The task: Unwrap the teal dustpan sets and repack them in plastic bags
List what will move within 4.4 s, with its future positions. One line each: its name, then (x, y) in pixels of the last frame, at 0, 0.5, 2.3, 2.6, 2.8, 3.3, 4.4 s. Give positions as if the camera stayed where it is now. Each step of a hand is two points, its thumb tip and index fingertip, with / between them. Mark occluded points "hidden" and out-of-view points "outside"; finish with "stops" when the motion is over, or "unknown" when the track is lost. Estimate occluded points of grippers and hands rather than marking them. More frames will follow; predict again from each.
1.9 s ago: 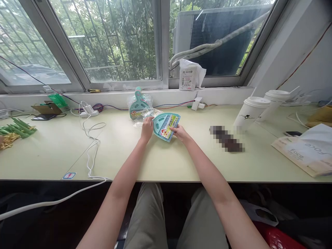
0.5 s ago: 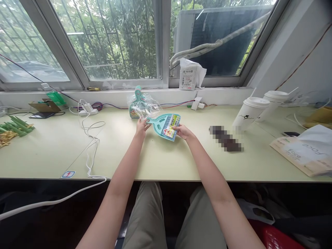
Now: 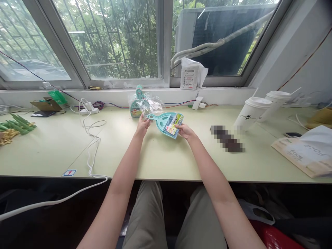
teal dustpan: (166, 124) (173, 118) (172, 113) (176, 110) (172, 112) (167, 114) (163, 116)
small teal hand brush: (164, 122) (171, 116) (170, 111) (174, 109) (171, 110) (165, 112) (160, 113)
colorful paper label card: (174, 125) (177, 122) (175, 119) (179, 117) (177, 118) (173, 119) (173, 119)
clear plastic bag: (148, 107) (155, 111) (162, 109) (168, 108) (168, 108) (163, 111) (159, 114)
left hand: (151, 120)/(144, 112) (161, 127)/(156, 113) (164, 117)/(166, 113) (172, 119)/(161, 111) (168, 118)/(163, 112) (164, 123)/(167, 122) (169, 124)/(175, 118)
right hand: (174, 126)/(174, 123) (176, 123)/(178, 120) (173, 120)/(175, 119) (177, 117)/(179, 116) (173, 119)/(175, 118) (169, 121)/(172, 121) (166, 123)/(169, 122)

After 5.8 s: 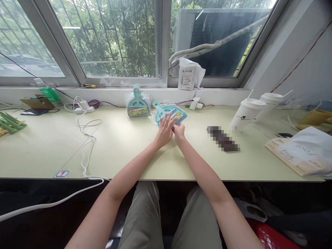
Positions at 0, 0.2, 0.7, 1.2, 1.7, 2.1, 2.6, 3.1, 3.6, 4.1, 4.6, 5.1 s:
teal dustpan: (170, 114) (170, 114) (172, 113) (169, 113) (169, 113) (168, 112) (168, 111) (166, 111) (161, 115) (165, 118) (166, 120) (157, 114)
small teal hand brush: (168, 112) (169, 113) (171, 111) (168, 111) (168, 111) (167, 110) (167, 110) (165, 110) (160, 113) (164, 116) (165, 118) (158, 111)
colorful paper label card: (175, 118) (173, 119) (174, 119) (172, 120) (171, 120) (171, 119) (171, 118) (168, 118) (162, 121) (166, 124) (166, 126) (157, 121)
clear plastic bag: (168, 113) (169, 113) (171, 112) (169, 113) (168, 113) (168, 112) (168, 111) (165, 111) (160, 115) (164, 118) (165, 120) (157, 113)
left hand: (172, 129)/(177, 117) (159, 115)/(149, 110) (167, 121)/(166, 116) (166, 123)/(163, 118) (165, 122)/(161, 117) (164, 121)/(160, 116) (164, 120)/(159, 115) (160, 119)/(156, 113) (154, 121)/(156, 118) (160, 127)/(160, 123) (160, 123)/(160, 123) (147, 121)/(146, 120)
right hand: (171, 122)/(173, 121) (172, 120)/(174, 119) (174, 120)/(175, 117) (171, 122)/(173, 120) (170, 122)/(173, 120) (170, 122)/(172, 119) (170, 120)/(172, 118) (179, 117)/(176, 118) (177, 119)/(174, 118) (180, 118)/(177, 116) (177, 122)/(178, 119) (168, 121)/(171, 120)

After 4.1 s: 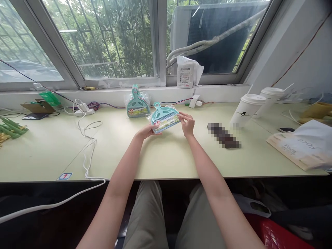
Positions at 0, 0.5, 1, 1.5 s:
teal dustpan: (165, 118) (166, 119) (157, 113) (138, 112)
small teal hand brush: (164, 116) (165, 117) (157, 111) (138, 110)
colorful paper label card: (167, 123) (167, 126) (157, 121) (140, 120)
clear plastic bag: (164, 118) (165, 119) (157, 112) (138, 111)
left hand: (160, 126)/(160, 122) (160, 123)/(160, 122) (147, 121)/(146, 120) (130, 121)/(129, 123)
right hand: (180, 116)/(177, 114) (178, 121)/(178, 118) (168, 121)/(171, 119) (151, 118)/(151, 116)

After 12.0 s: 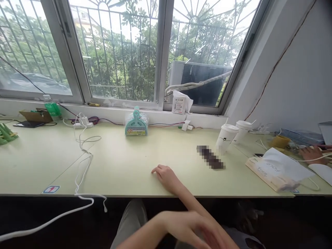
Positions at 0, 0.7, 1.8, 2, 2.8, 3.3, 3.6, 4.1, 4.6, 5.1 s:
teal dustpan: (136, 126) (136, 126) (156, 140) (155, 138) (169, 138) (158, 143) (152, 142) (163, 143) (153, 142) (155, 147)
small teal hand brush: (136, 124) (136, 124) (155, 138) (155, 137) (168, 137) (157, 142) (150, 141) (161, 142) (176, 138) (181, 151)
colorful paper label card: (136, 131) (136, 131) (156, 148) (157, 147) (172, 142) (166, 145) (182, 139) (195, 140) stops
clear plastic bag: (136, 124) (136, 124) (156, 141) (155, 140) (129, 143) (114, 145) stops
left hand: outside (121, 136)/(119, 135) (152, 139)/(151, 139) (150, 139)/(149, 139) unknown
right hand: (157, 172)/(151, 174) (153, 135)/(153, 134) (165, 142)/(164, 140) (158, 150)/(159, 155) (172, 142)/(176, 143) (166, 145)/(167, 147) (180, 136)/(176, 138) (160, 140)/(161, 139) (174, 134)/(172, 137) (177, 145)/(180, 145)

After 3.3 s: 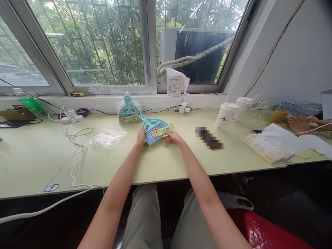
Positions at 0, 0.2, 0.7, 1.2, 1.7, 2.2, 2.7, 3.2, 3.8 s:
teal dustpan: (155, 129) (148, 129) (160, 129) (149, 129) (152, 134) (153, 134) (171, 139) stops
small teal hand brush: (153, 129) (146, 129) (157, 129) (173, 123) (179, 135) (180, 138) (172, 139) (169, 138) (168, 139)
colorful paper label card: (163, 131) (179, 123) (193, 122) stops
left hand: (146, 125)/(147, 125) (138, 125)/(140, 126) (151, 126)/(152, 125) (140, 126)/(142, 126) (137, 127)/(136, 127) (144, 131)/(144, 129) (160, 139)/(159, 143) (155, 136)/(160, 136) (155, 132)/(157, 128)
right hand: (163, 130)/(165, 132) (177, 119)/(173, 122) (156, 127)/(158, 125) (170, 118)/(169, 122) (174, 129)/(178, 129) (174, 133)/(178, 132) (167, 133)/(168, 132) (163, 135)/(163, 135) (162, 134)/(164, 133)

